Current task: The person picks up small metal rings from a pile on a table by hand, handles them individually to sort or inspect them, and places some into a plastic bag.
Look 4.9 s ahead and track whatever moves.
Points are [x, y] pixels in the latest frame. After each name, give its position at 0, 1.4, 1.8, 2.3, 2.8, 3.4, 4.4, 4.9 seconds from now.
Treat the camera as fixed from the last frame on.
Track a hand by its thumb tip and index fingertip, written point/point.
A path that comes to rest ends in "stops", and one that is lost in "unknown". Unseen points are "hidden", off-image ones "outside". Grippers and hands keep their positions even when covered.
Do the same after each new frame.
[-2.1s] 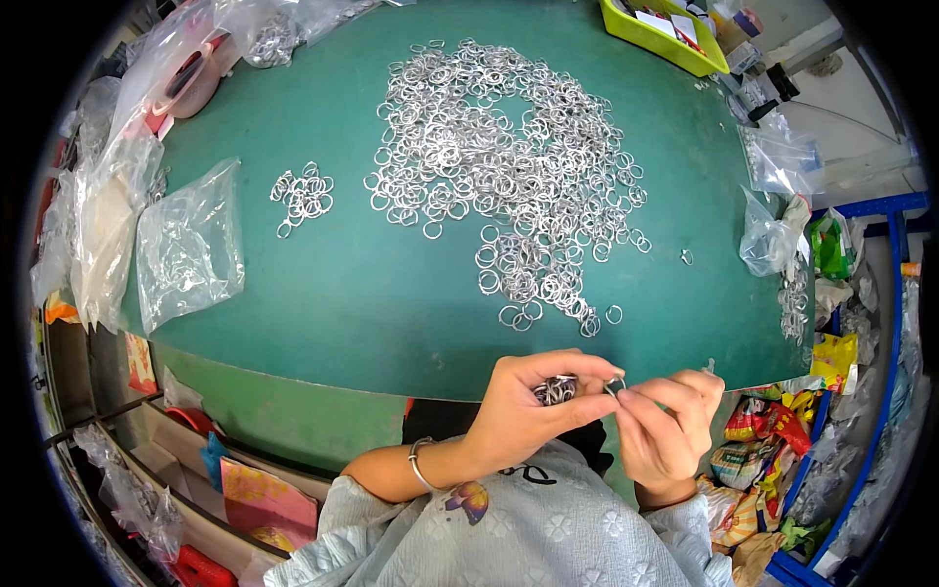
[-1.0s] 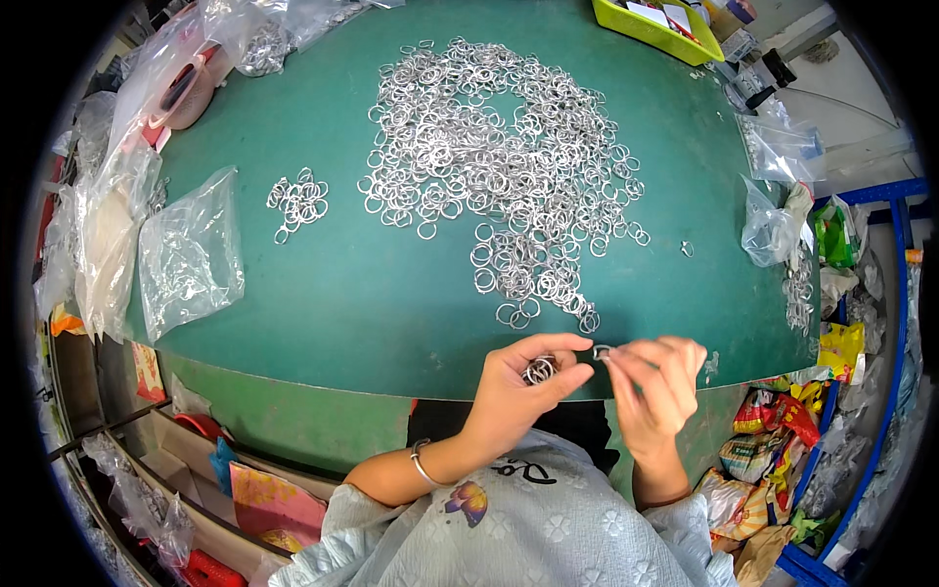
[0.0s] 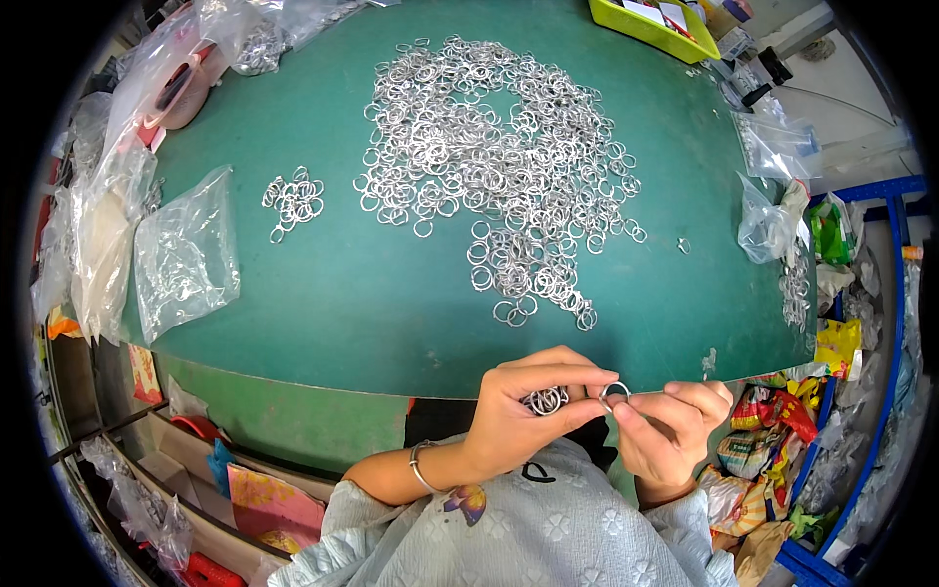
bunch of silver rings: [546, 399] [542, 375] [540, 386] [539, 383] [543, 393] [547, 394] [267, 262] [515, 354]
silver metal ring: [587, 317] [594, 358] [584, 365] [601, 385] [604, 399] [609, 401] [277, 234] [273, 239]
left hand: [598, 409]/[613, 376] [593, 381]/[594, 348] [584, 387]/[592, 366] [585, 401]/[595, 376] [590, 419]/[613, 383] [595, 421]/[624, 385] [281, 241]/[272, 227] [555, 351]/[560, 327]
right hand: [609, 415]/[614, 407] [602, 370]/[611, 361] [603, 377]/[613, 366] [602, 399]/[609, 386] [600, 421]/[607, 408] [599, 418]/[608, 413] [587, 327]/[599, 314] [606, 313]/[599, 307]

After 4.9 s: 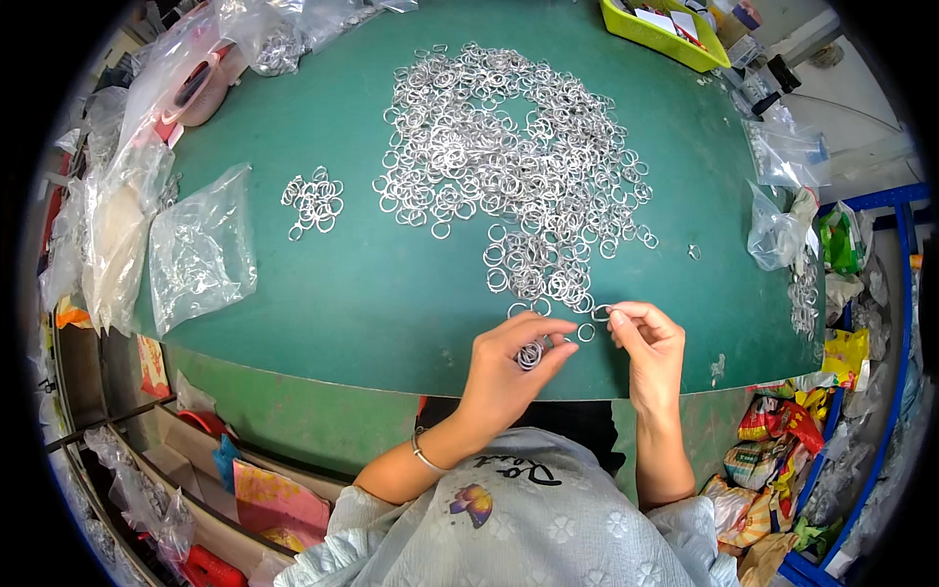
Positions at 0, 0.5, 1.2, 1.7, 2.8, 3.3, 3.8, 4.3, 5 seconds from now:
bunch of silver rings: [530, 354] [543, 368] [557, 399] [573, 406] [493, 364] [520, 365] [540, 385] [537, 396] [517, 358]
silver metal ring: [602, 313] [605, 358] [621, 392] [640, 405] hidden hidden hidden hidden hidden
silver metal ring: [585, 333] [585, 333] [585, 333] [585, 333] [585, 333] [590, 360] [599, 393] [602, 406] [608, 311]
left hand: [568, 352]/[574, 329] [592, 373]/[599, 341] [609, 411]/[621, 373] [624, 421]/[642, 385] [488, 321]/[525, 331] [560, 355]/[573, 360] [585, 394]/[591, 381] [584, 404]/[594, 390] [554, 353]/[561, 348]
right hand: [619, 317]/[612, 311] [621, 358]/[614, 366] [637, 387]/[626, 405] [660, 398]/[643, 418] [600, 350]/[612, 320] [601, 363]/[607, 356] [599, 392]/[606, 387] [603, 406]/[608, 393] [608, 321]/[606, 311]

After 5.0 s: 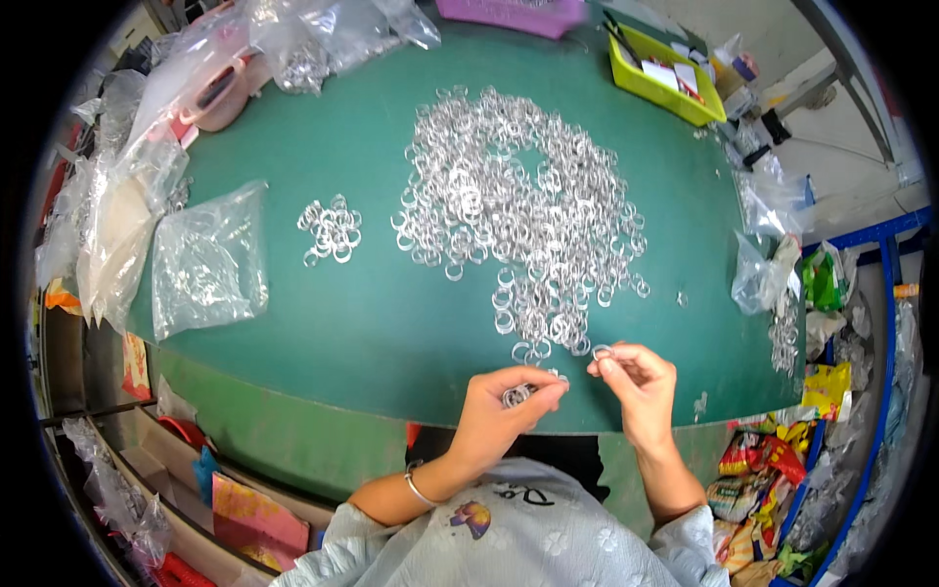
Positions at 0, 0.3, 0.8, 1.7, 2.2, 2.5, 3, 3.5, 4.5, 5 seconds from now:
bunch of silver rings: [518, 395] [509, 383] [503, 404] [504, 416] [535, 413] [533, 416] [530, 426] [559, 440] [548, 448] [529, 442]
silver metal ring: [602, 354] [599, 23] hidden hidden hidden hidden hidden hidden hidden hidden
silver metal ring: [560, 380] [560, 380] [560, 380] [565, 384] [587, 420] [589, 419] [591, 425] [623, 437] [598, 435] [599, 388]
left hand: [552, 391]/[558, 387] [544, 372]/[550, 374] [507, 358]/[530, 382] [513, 371]/[532, 373] [569, 409]/[578, 417] [571, 408]/[581, 415] [572, 430]/[575, 422] [600, 448]/[605, 441] [569, 397]/[596, 413] [552, 404]/[571, 421]
right hand: [601, 363]/[599, 354] [616, 40]/[600, 35] [624, 281]/[620, 266] [571, 393]/[575, 381] [583, 415]/[581, 399] [586, 416]/[589, 406] [591, 423]/[593, 418] [630, 428]/[621, 429] [613, 420]/[605, 422] [606, 378]/[599, 385]

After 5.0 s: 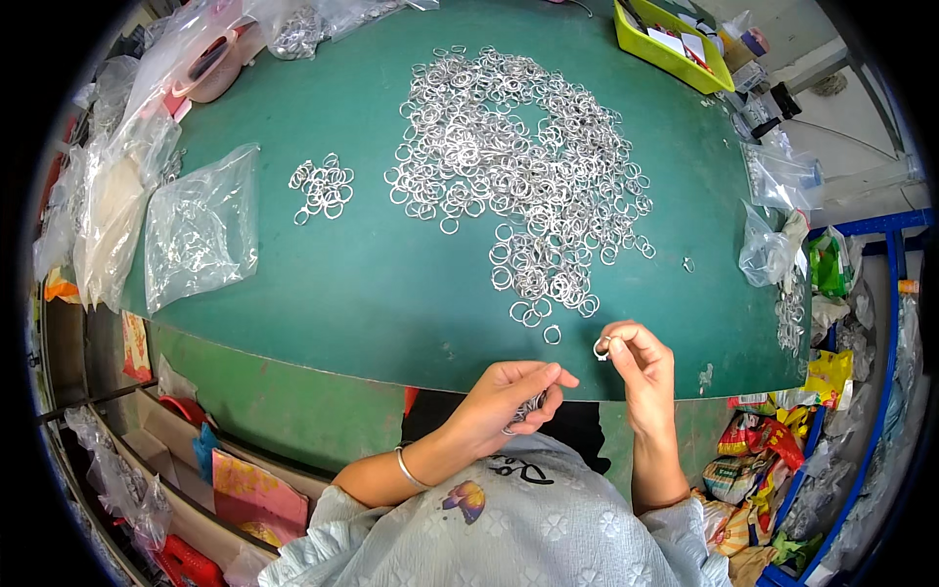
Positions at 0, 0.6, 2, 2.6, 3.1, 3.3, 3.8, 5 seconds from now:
bunch of silver rings: [528, 406] [530, 395] [293, 243] [487, 364] [534, 372] [544, 377] [521, 384] [687, 316]
silver metal ring: [603, 348] [600, 346] [300, 222] hidden hidden hidden hidden hidden
silver metal ring: [552, 335] [552, 335] [553, 335] [584, 307] [544, 364] [551, 370] [587, 365] hidden
left hand: [553, 366]/[572, 385] [524, 333]/[577, 379] [303, 226]/[297, 225] [450, 290]/[539, 314] [493, 360]/[566, 306] [520, 330]/[579, 319] [567, 384]/[573, 373] [659, 334]/[701, 320]
right hand: [610, 340]/[602, 348] [608, 340]/[603, 340] [551, 346]/[559, 327] [583, 325]/[586, 320] [549, 375]/[558, 356] [559, 370]/[567, 356] [586, 371]/[596, 361] [700, 293]/[700, 283]

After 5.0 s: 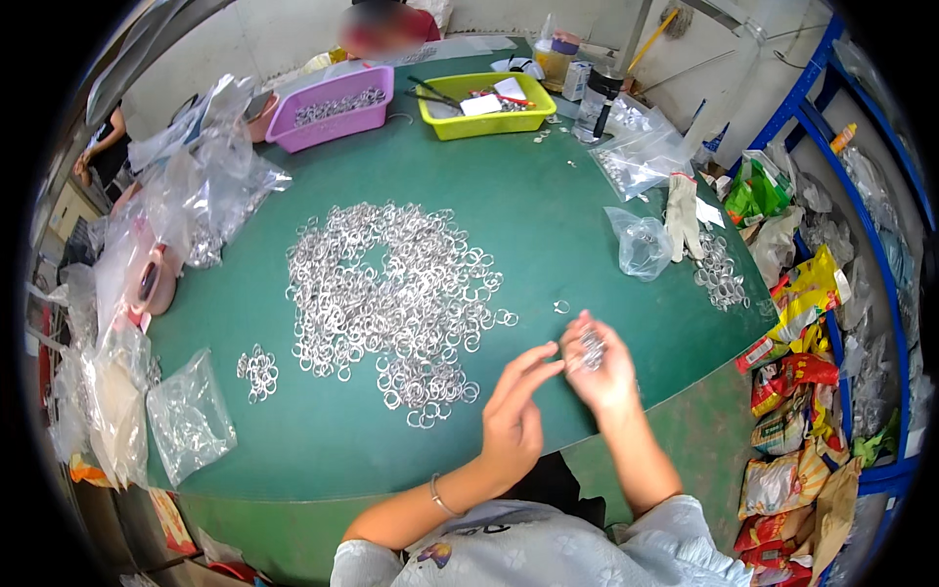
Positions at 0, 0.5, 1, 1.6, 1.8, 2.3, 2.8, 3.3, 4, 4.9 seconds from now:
bunch of silver rings: [590, 349] [646, 261] [653, 250] [646, 241] [634, 253] hidden hidden hidden hidden hidden
small open clear plastic bag: [640, 244] [640, 244] [627, 231] [649, 229] [638, 248] [638, 262] stops
small bent metal ring: [560, 307] [560, 307] [560, 307] [560, 307] [560, 307] [565, 305] [678, 290] hidden hidden hidden
left hand: [526, 392]/[557, 363] [614, 256]/[601, 223] [622, 255]/[621, 258] [622, 233]/[622, 235] [603, 249]/[607, 242] [466, 410]/[471, 397] [408, 397]/[417, 379] [408, 364]/[412, 348] [401, 399]/[412, 387] [446, 412]/[449, 388]
right hand: [594, 322]/[587, 315] [656, 249]/[639, 237] [664, 237]/[649, 227] [653, 231]/[644, 218] [644, 259]/[643, 240] [572, 314]/[572, 303] [679, 299]/[685, 297] [625, 314]/[624, 301] [525, 353]/[521, 343] [503, 367]/[500, 362]

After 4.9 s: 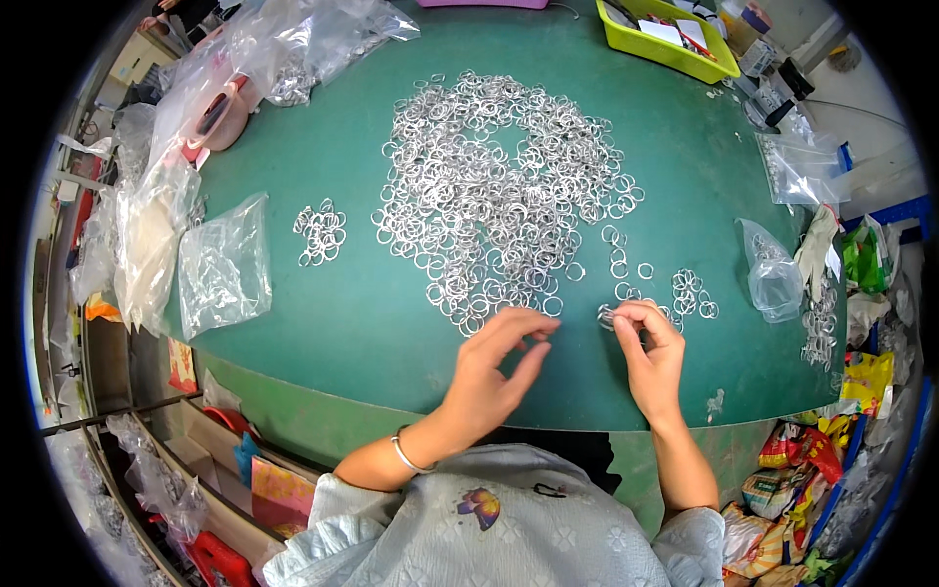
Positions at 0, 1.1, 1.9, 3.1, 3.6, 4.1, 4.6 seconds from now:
silver metal ring: [607, 316] [625, 397] [659, 415] [576, 389] [579, 371] [579, 396] [582, 386]
silver metal ring: hidden hidden [643, 318] [647, 308] [627, 372] [637, 397] [587, 383]
left hand: [539, 351]/[556, 326] [611, 416]/[615, 403] [640, 440]/[648, 422] [586, 370]/[607, 358] [613, 379]/[621, 367] [619, 411]/[629, 401] [594, 359]/[617, 354]
right hand: [615, 321]/[614, 315] [634, 392]/[625, 393] [662, 410]/[662, 399] [641, 305]/[651, 296] [633, 369]/[640, 361] [643, 391]/[648, 384] [646, 334]/[649, 323]

